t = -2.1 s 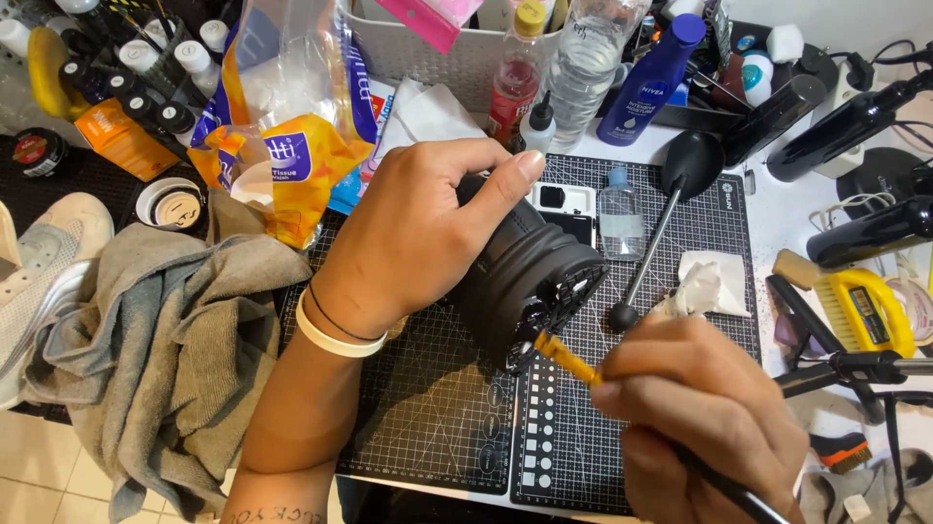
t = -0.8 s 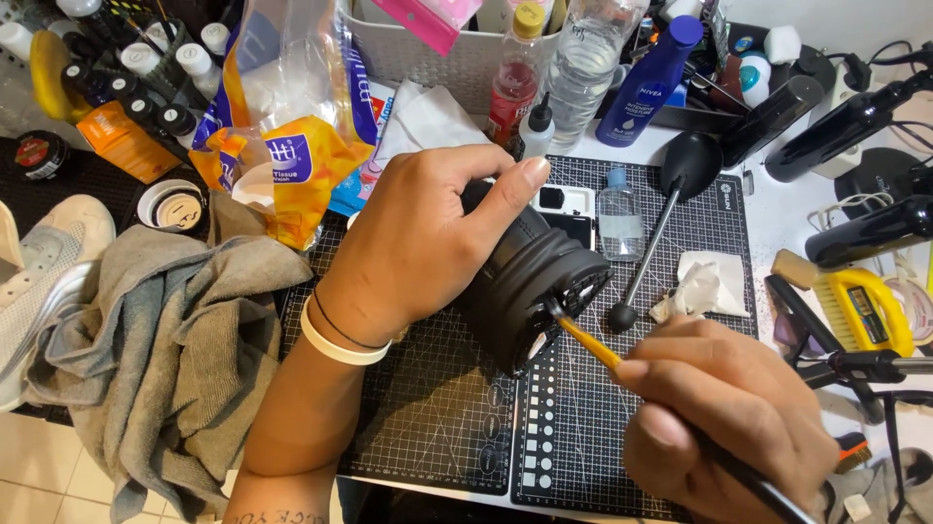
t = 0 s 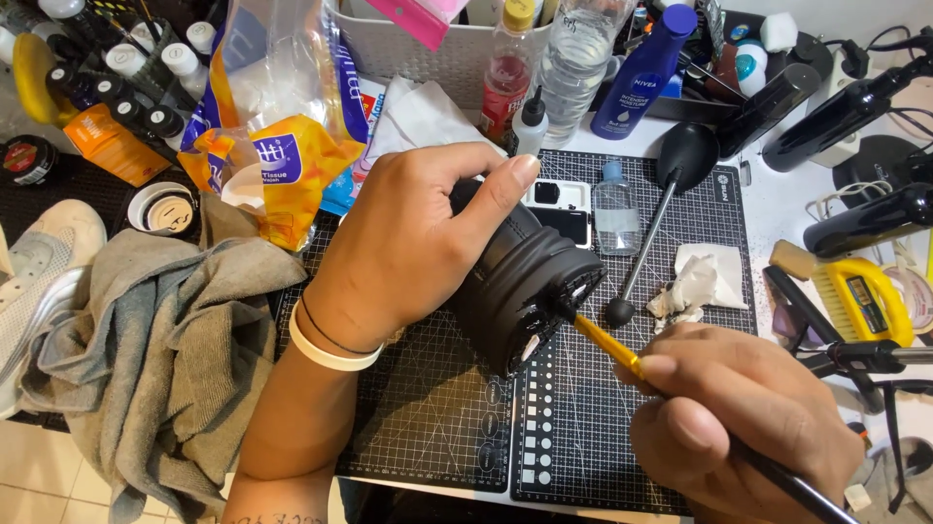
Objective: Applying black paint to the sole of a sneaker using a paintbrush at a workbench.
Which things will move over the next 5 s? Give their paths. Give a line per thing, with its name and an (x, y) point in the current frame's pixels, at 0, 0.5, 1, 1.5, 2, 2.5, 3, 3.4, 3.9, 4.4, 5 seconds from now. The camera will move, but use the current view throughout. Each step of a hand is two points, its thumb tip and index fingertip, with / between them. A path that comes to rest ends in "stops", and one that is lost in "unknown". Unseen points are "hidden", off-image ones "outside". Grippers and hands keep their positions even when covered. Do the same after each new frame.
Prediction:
black paintbrush with gold ferrule: (706, 426) (725, 429) (747, 396) (700, 437) (777, 394) (716, 434) (713, 440) (807, 384) (740, 419) (772, 384) (766, 394)
left hand: (531, 165)/(493, 223) (536, 166)/(521, 203) (535, 167)/(522, 200) (538, 170)/(513, 214) (539, 166)/(521, 203) (538, 165)/(518, 207) (542, 169)/(532, 191) (534, 163)/(501, 217) (531, 159)/(504, 214) stops
right hand: (673, 386)/(655, 355) (688, 407)/(662, 363) (706, 348)/(695, 320) (669, 425)/(641, 376) (705, 317)/(690, 303) (648, 402)/(638, 347) (641, 419)/(641, 355) (760, 361)/(698, 328) (678, 358)/(669, 323) (709, 347)/(676, 316) (694, 357)/(672, 320)

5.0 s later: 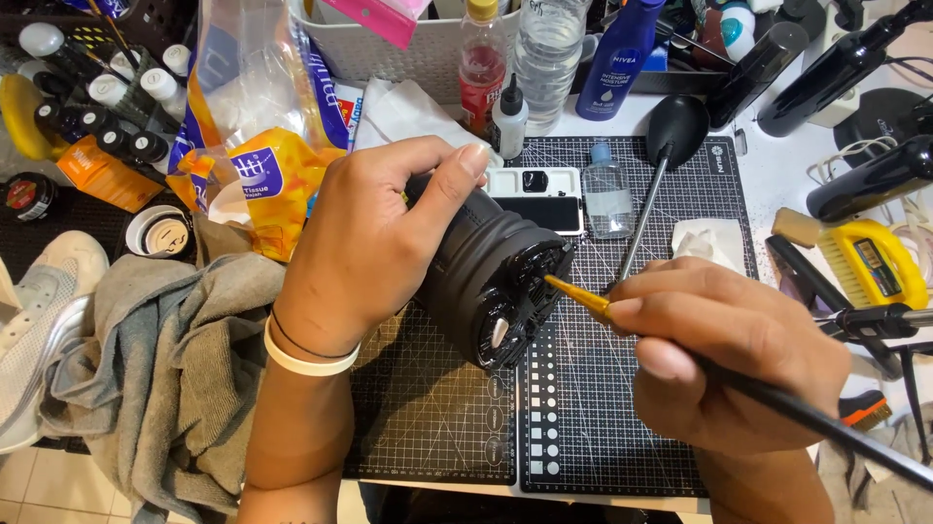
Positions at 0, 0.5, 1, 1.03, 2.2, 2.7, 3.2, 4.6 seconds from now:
black paintbrush with gold ferrule: (725, 376) (723, 374) (719, 373) (722, 371) (724, 357) (719, 367) (692, 398) (703, 385)
left hand: (480, 155)/(468, 206) (478, 151)/(463, 207) (473, 147)/(460, 203) (473, 147)/(460, 203) (473, 149)/(469, 195) (474, 143)/(482, 179) (478, 152)/(461, 206) (470, 149)/(477, 183)
right hand: (649, 342)/(632, 305) (640, 327)/(639, 305) (627, 323)/(629, 293) (627, 320)/(629, 292) (656, 319)/(633, 291) (643, 328)/(635, 298) (604, 364)/(601, 324) (606, 333)/(611, 299)

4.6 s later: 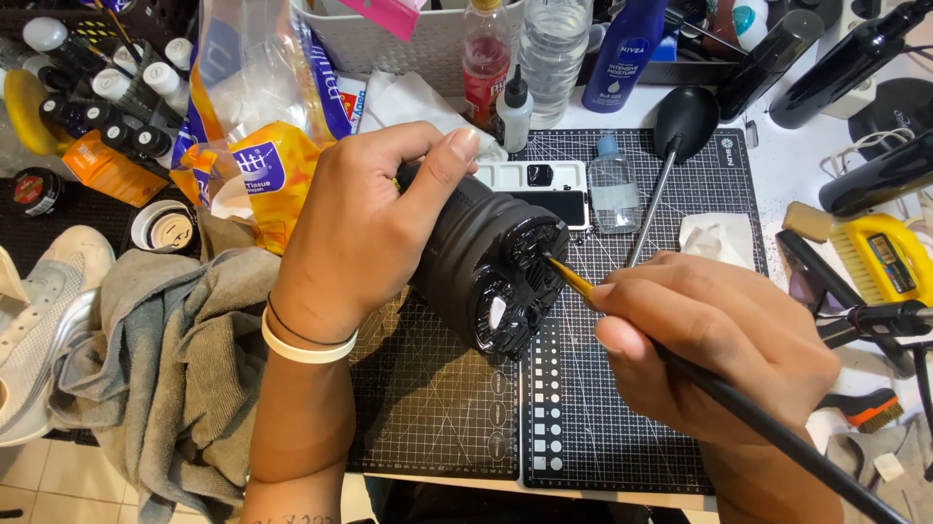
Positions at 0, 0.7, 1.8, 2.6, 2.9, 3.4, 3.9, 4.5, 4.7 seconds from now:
black paintbrush with gold ferrule: (707, 383) (702, 404) (682, 399) (644, 423) (634, 423) (640, 410) (631, 440) (628, 448) (606, 446)
left hand: (468, 140)/(477, 175) (471, 138)/(464, 196) (459, 128)/(458, 185) (460, 128)/(460, 183) (457, 125)/(461, 179) (455, 127)/(458, 186) (454, 129)/(415, 200) (445, 124)/(455, 181) (444, 125)/(449, 183)
right hand: (607, 329)/(613, 294) (606, 359)/(597, 323) (573, 383)/(561, 339) (549, 405)/(544, 354) (541, 414)/(534, 364) (581, 411)/(556, 343) (567, 431)/(554, 371) (538, 413)/(539, 381) (534, 427)/(527, 383)

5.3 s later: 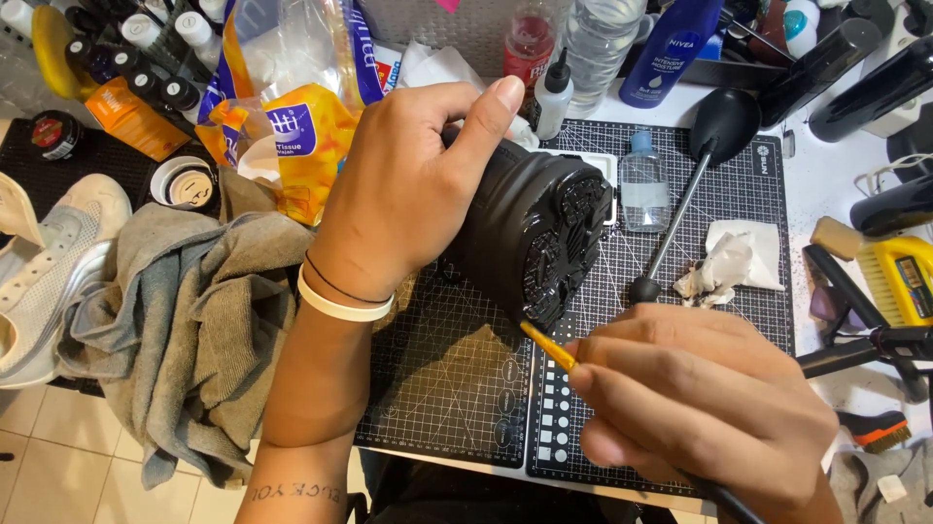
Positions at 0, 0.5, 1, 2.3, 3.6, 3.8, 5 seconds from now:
black sneaker: (528, 224) (505, 233) (491, 238) (499, 234) (495, 238) (495, 238) (502, 233)
black paintbrush with gold ferrule: (653, 442) (601, 447) (570, 452) (643, 420) (568, 448) (576, 447) (680, 418)
left hand: (514, 87)/(504, 156) (488, 88)/(432, 172) (477, 87)/(424, 181) (476, 84)/(428, 173) (474, 86)/(424, 179) (475, 87)/(428, 180) (477, 76)/(430, 170)
right hand: (568, 431)/(569, 380) (532, 425)/(552, 396) (508, 431)/(529, 398) (569, 412)/(594, 346) (499, 427)/(536, 388) (506, 433)/(543, 391) (598, 413)/(610, 342)

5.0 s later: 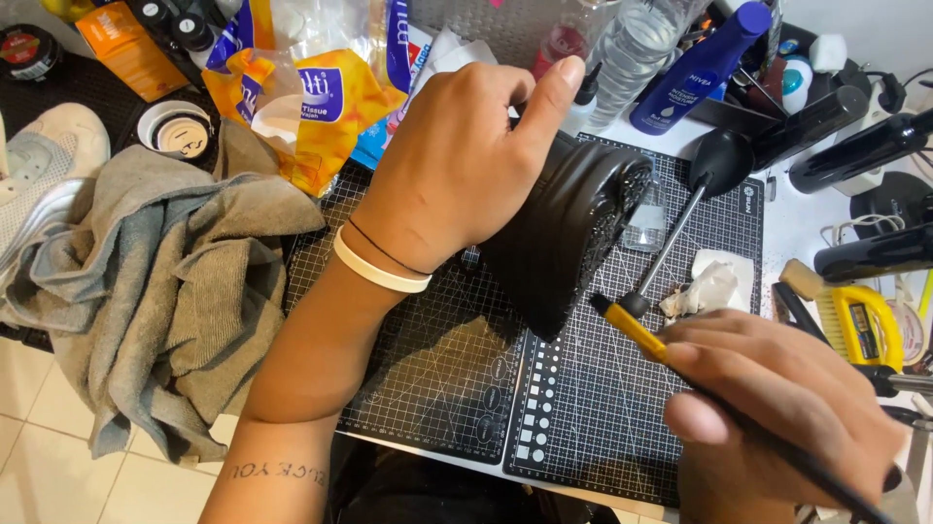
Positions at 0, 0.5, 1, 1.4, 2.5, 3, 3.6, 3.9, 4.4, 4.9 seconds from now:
black sneaker: (566, 226) (574, 223) (584, 222) (596, 228) (599, 229) (601, 230) stops
black paintbrush with gold ferrule: (739, 418) (756, 408) (827, 393) (845, 363) (835, 381) (830, 390) (836, 387) (845, 383) (841, 385) (852, 404)
left hand: (576, 67)/(499, 153) (584, 69)/(497, 146) (590, 65)/(511, 142) (617, 71)/(574, 147) (616, 78)/(572, 149) (623, 78)/(576, 151) (624, 79)/(578, 151) stops
right hand: (652, 408)/(671, 341) (650, 375)/(666, 328) (717, 353)/(696, 312) (744, 323)/(723, 278) (734, 343)/(715, 299) (730, 349)/(716, 300) (732, 338)/(712, 305) (751, 338)/(727, 304) (757, 349)/(729, 303) (785, 375)/(718, 338)

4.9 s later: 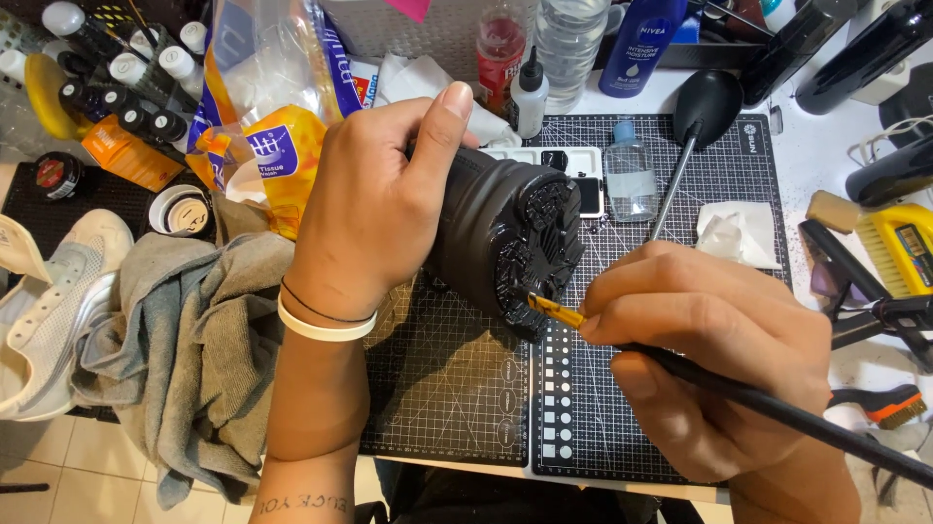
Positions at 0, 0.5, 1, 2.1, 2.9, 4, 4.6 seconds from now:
black paintbrush with gold ferrule: (714, 381) (710, 368) (718, 338) (723, 327) (711, 378) (711, 349) (681, 426)
right hand: (630, 363)/(593, 329) (629, 322)/(624, 296) (617, 317)/(635, 277) (610, 310)/(620, 283) (590, 341)/(593, 312) (607, 337)/(609, 289) (571, 374)/(579, 340)

